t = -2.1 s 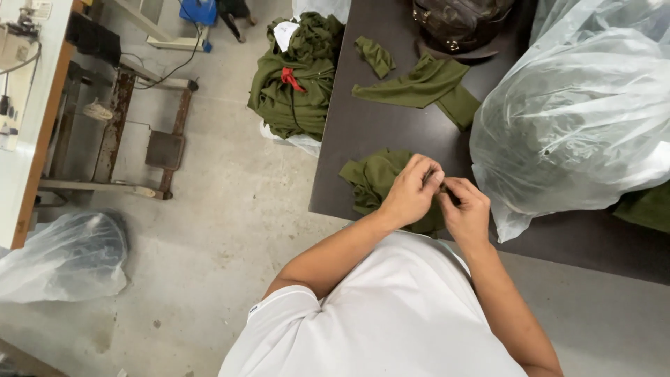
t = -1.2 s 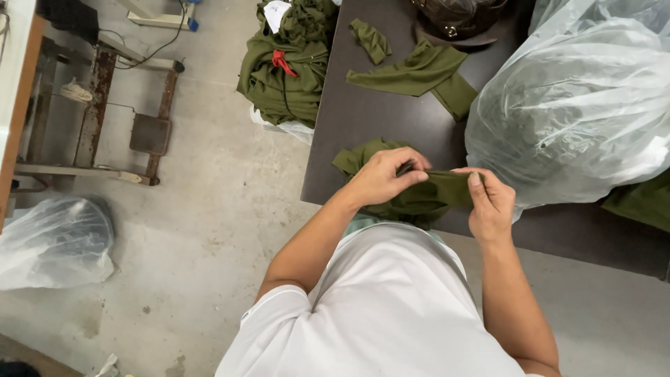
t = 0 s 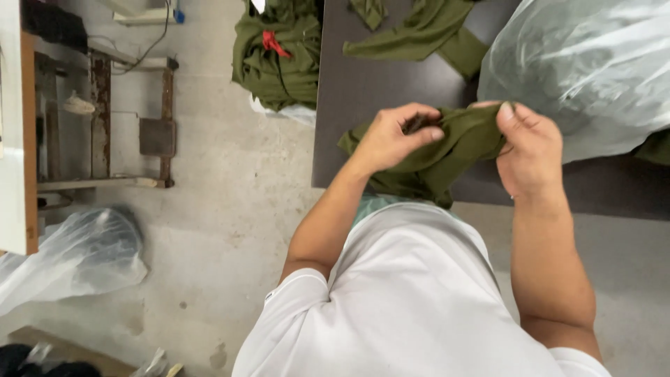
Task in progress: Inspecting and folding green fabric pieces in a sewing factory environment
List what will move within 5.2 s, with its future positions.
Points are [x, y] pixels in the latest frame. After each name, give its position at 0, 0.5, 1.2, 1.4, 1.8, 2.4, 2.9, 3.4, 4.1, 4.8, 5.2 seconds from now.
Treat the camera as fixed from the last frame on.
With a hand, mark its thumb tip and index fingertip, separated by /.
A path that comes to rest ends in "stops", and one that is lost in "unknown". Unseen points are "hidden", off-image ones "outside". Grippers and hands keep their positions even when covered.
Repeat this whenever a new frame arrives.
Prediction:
olive green fabric garment: [429, 155] [433, 163] [428, 158] [393, 152] [419, 155] [414, 147] [412, 141] [412, 140] [394, 146] [374, 164] [393, 167]
small dark thread snips: [416, 124] [404, 133] [432, 140] [441, 142] [454, 150] [475, 164] [483, 150] [484, 149] [476, 129] [418, 97] [381, 105]
left hand: [439, 133]/[438, 118] [437, 148]/[430, 140] [391, 110]/[392, 87] [460, 137]/[465, 121] [589, 265]/[625, 141] [486, 171]/[493, 125] [483, 163]/[485, 120] [484, 163]/[486, 120] [475, 144]/[474, 110] [419, 105]/[406, 75] [384, 114]/[370, 86]
right hand: [500, 109]/[478, 108] [491, 110]/[480, 107] [488, 129]/[486, 133] [483, 129]/[477, 131] [492, 132]/[487, 135] [508, 139]/[501, 146] [501, 138]/[492, 125] [500, 138]/[492, 123] [487, 123]/[480, 114] [412, 89]/[403, 93] [377, 90]/[378, 83]

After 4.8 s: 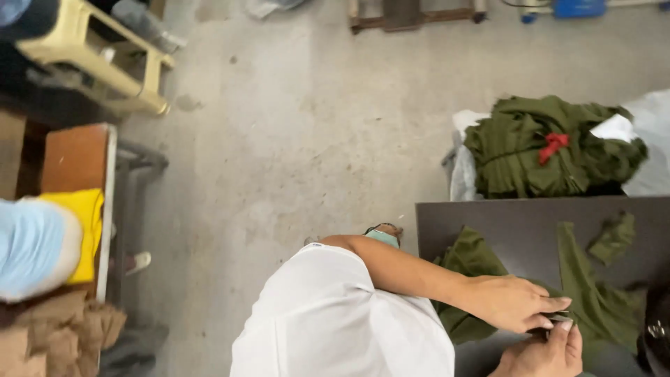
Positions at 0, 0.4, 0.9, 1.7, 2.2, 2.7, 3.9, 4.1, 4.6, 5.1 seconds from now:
olive green fabric garment: [466, 274] [463, 293] [491, 277] [499, 308] [488, 293] [475, 291] [466, 303] [468, 305] [479, 277] [491, 292]
small dark thread snips: [553, 319] [534, 280] [541, 339] outside outside [559, 355] [519, 284] [524, 310] [528, 361] [530, 362]
left hand: [549, 323]/[571, 303] [529, 286]/[550, 265] [529, 344]/[558, 330] outside outside [563, 367]/[588, 363] [527, 293]/[537, 288] [528, 331]/[536, 322] [520, 360]/[511, 354] outside
right hand: [568, 318]/[560, 307] [553, 276]/[556, 275] [543, 348]/[536, 338] outside [547, 376]/[544, 370] [564, 372]/[570, 364] [548, 327]/[538, 329] [539, 331]/[529, 334] [502, 369]/[500, 367] outside/[503, 374]

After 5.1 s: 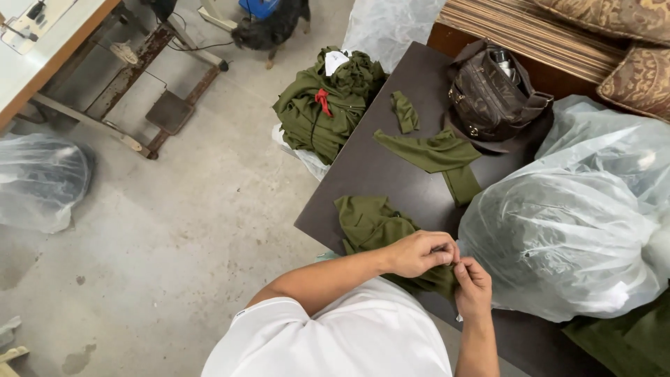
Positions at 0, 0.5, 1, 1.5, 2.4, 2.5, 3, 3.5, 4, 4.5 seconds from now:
olive green fabric garment: [385, 232] [385, 230] [387, 234] [381, 237] [385, 251] [359, 212] [356, 253] [366, 252] [367, 253] [376, 256]
small dark thread snips: [440, 249] [436, 258] [424, 242] [436, 257] [380, 235] [374, 232] [381, 234] [393, 233] [396, 236] [398, 231]
left hand: [450, 256]/[454, 261] [448, 264]/[444, 268] [437, 250]/[439, 258] [447, 266]/[446, 275] [381, 229]/[373, 235] [384, 249]/[390, 241] [386, 239]/[394, 234] [385, 232]/[390, 226] [385, 236]/[392, 230] [402, 238]/[397, 225]
right hand: [459, 264]/[453, 266] [457, 263]/[450, 264] [453, 264]/[446, 264] [446, 283]/[444, 292] [432, 291]/[430, 289] [406, 266]/[406, 266] [395, 249]/[398, 238] [401, 244]/[403, 235] [401, 245]/[408, 223] [414, 244]/[429, 243]

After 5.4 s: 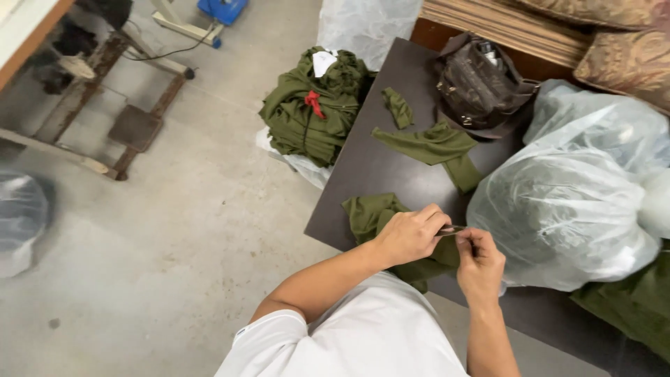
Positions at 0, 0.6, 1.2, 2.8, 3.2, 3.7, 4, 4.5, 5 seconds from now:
olive green fabric garment: [389, 220] [398, 229] [373, 203] [389, 190] [393, 198] [394, 201] [395, 208] [394, 202] [405, 208]
small dark thread snips: [448, 230] [384, 199] [298, 186] [400, 140] [396, 176] [411, 197] [410, 179] [410, 168] [396, 186]
left hand: [441, 231]/[445, 223] [395, 200]/[388, 205] [298, 191]/[299, 191] [408, 147]/[414, 147] [406, 182]/[414, 182] [417, 200]/[427, 193] [421, 183]/[419, 187] [419, 174]/[415, 184] [396, 190]/[398, 190]
right hand: [464, 239]/[463, 238] [443, 211]/[450, 207] [417, 193]/[423, 194] [448, 227]/[463, 232] [425, 204]/[451, 209] [420, 208]/[445, 205] [416, 211]/[439, 205] [400, 204]/[412, 201] [386, 210]/[389, 204]

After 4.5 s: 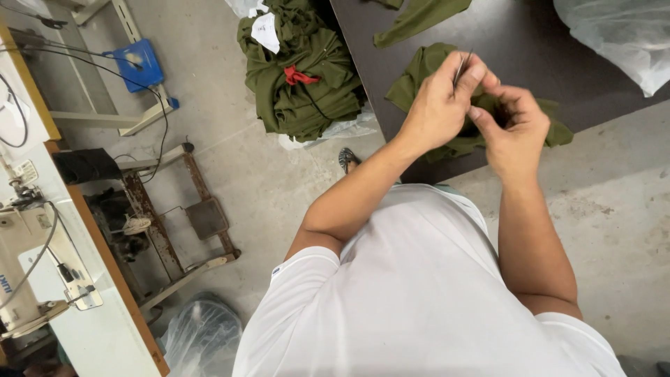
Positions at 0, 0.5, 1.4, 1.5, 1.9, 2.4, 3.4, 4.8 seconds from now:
olive green fabric garment: [471, 117] [484, 105] [474, 105] [475, 102] [484, 105] [500, 109] [489, 107] [473, 112]
small dark thread snips: [461, 71] [458, 98] [454, 134] [449, 135] [442, 138] [431, 141] [424, 126] [443, 124]
left hand: [479, 69]/[481, 80] [460, 100]/[461, 99] [456, 140]/[441, 135] [444, 143]/[436, 138] [450, 128]/[430, 141] [458, 112]/[458, 128] [440, 113]/[446, 123] [471, 129]/[474, 118]
right hand: [475, 108]/[487, 93] [461, 122]/[461, 115] [459, 136]/[453, 126] [456, 142]/[450, 130] [445, 143]/[442, 138] [452, 140]/[452, 133] [447, 152]/[441, 136] [497, 131]/[499, 117]

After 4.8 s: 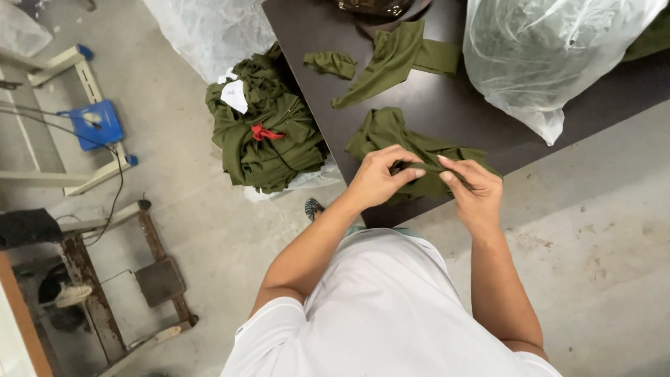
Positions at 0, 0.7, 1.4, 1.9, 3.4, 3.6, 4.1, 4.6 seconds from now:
olive green fabric garment: [421, 157] [404, 155] [427, 153] [450, 161] [434, 157] [431, 156] [427, 158] [420, 160]
small dark thread snips: [398, 168] [404, 180] [473, 165] [502, 163] hidden hidden hidden hidden
left hand: [421, 171]/[422, 162] [419, 176]/[424, 170] [488, 161]/[475, 164] [526, 155]/[505, 164] [495, 151]/[473, 124] [492, 151]/[470, 125] [487, 146]/[465, 122] [481, 139]/[460, 118]
right hand: [442, 172]/[442, 160] [436, 181]/[434, 171] [493, 153]/[489, 141] [548, 119]/[541, 121] [496, 122]/[475, 126] [494, 122]/[473, 126] [488, 119]/[466, 124] [483, 114]/[468, 124]

